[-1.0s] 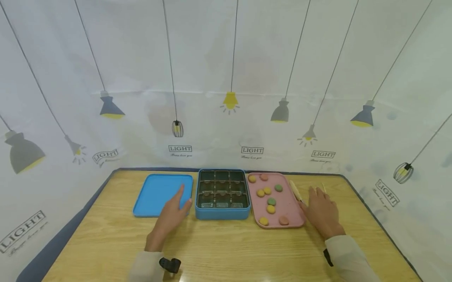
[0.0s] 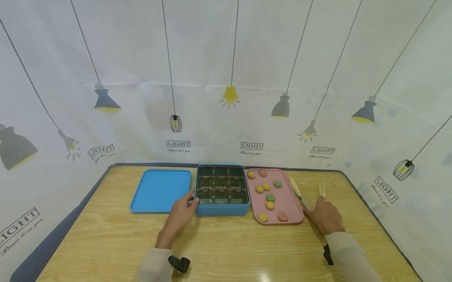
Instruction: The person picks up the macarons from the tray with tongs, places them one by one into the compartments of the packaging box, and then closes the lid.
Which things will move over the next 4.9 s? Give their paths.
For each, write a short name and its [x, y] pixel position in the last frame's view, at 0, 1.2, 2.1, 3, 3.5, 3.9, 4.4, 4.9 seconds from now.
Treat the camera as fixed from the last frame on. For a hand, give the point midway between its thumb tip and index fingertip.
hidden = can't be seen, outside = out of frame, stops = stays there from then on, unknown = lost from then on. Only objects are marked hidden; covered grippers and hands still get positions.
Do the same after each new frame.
cream-tipped tongs: [311, 198] [284, 184] [274, 184] [255, 178] [253, 179] [262, 179] [265, 184] [264, 185]
pink macaron: [263, 173] [263, 173] [265, 174] [243, 167] [233, 174] stops
right hand: [306, 206] [286, 193] [278, 193] [261, 184] [259, 185] [267, 191] [269, 195] [267, 190]

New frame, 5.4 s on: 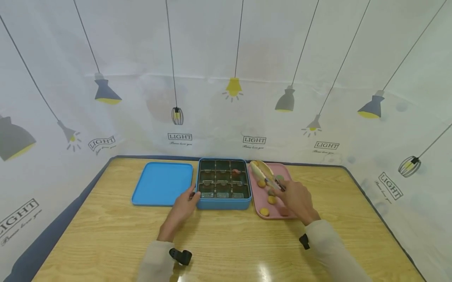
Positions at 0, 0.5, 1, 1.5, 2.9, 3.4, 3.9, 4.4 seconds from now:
cream-tipped tongs: [268, 176] [258, 182] [257, 184] [269, 181] [291, 188] [279, 185] [266, 189] [260, 195]
yellow macaron: [256, 166] [243, 170] [241, 176] [239, 183] stops
green macaron: [280, 178] [280, 178] [280, 178] [280, 178] [280, 177] [265, 171] [249, 178] [240, 187]
right hand: [273, 189] [267, 187] [266, 189] [275, 186] [295, 194] [286, 191] [276, 196] [272, 201]

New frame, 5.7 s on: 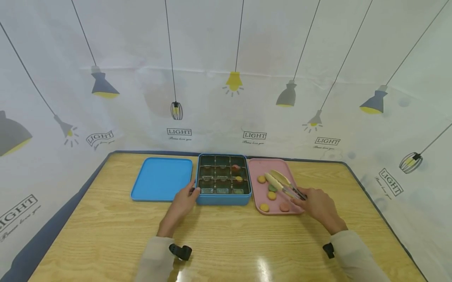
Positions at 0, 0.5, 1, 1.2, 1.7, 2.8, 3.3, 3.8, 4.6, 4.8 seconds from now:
cream-tipped tongs: [285, 186] [286, 184] [286, 183] [283, 182] [271, 180] [249, 194] [248, 195] [255, 189] [276, 187] [275, 187]
yellow macaron: [269, 178] [273, 175] [272, 173] [270, 171] [256, 167] [228, 183] [228, 184] [223, 193] stops
right hand: [290, 191] [292, 190] [291, 189] [289, 188] [280, 187] [259, 199] [258, 201] [264, 195] [282, 193] [282, 197]

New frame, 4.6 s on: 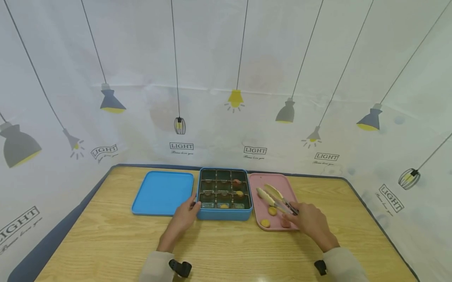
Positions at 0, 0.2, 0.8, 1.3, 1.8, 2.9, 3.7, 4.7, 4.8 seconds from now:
cream-tipped tongs: [277, 201] [276, 201] [274, 200] [270, 193] [255, 193] [248, 192] [275, 198] [285, 202] [282, 199]
yellow macaron: [263, 194] [263, 194] [261, 190] [256, 181] [240, 181] [224, 193] stops
green macaron: [273, 202] [273, 202] [273, 202] [273, 202] [273, 202] [273, 202] [273, 202] [274, 191] [272, 188]
right hand: [283, 207] [283, 211] [279, 205] [275, 200] [261, 200] [256, 199] [281, 205] [289, 207] [288, 205]

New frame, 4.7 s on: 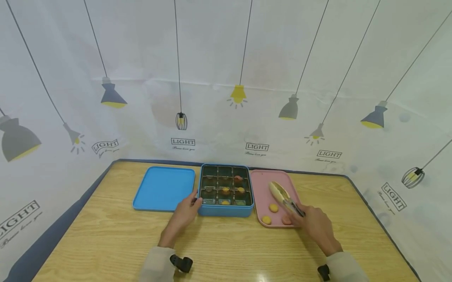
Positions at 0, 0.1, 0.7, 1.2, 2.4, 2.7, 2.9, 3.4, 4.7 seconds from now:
cream-tipped tongs: [286, 199] [284, 197] [263, 185] [242, 178] [235, 177] [238, 177] [245, 178] [263, 186] [293, 216]
green macaron: [275, 188] [273, 186] [252, 172] [233, 167] [226, 167] [225, 175] [225, 180] stops
right hand: [291, 205] [289, 203] [268, 193] [248, 186] [241, 186] [245, 186] [251, 187] [268, 197] [302, 222]

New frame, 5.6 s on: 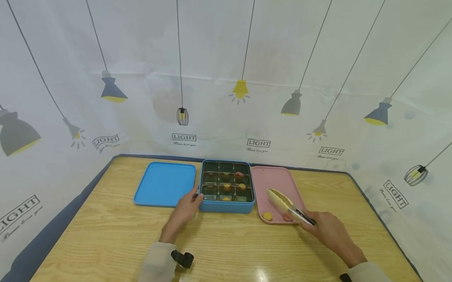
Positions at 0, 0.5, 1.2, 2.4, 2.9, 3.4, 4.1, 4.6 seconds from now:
cream-tipped tongs: [290, 208] [276, 194] [245, 189] [234, 192] [260, 192] [281, 201] [292, 221] [292, 214]
yellow macaron: [273, 195] [260, 179] [227, 176] [216, 180] [210, 197] stops
yellow macaron: [268, 216] [268, 216] [268, 216] [268, 216] [268, 216] [268, 216] [268, 216] [270, 206]
right hand: [297, 215] [282, 200] [253, 196] [244, 198] [268, 198] [285, 206] [301, 223] [300, 218]

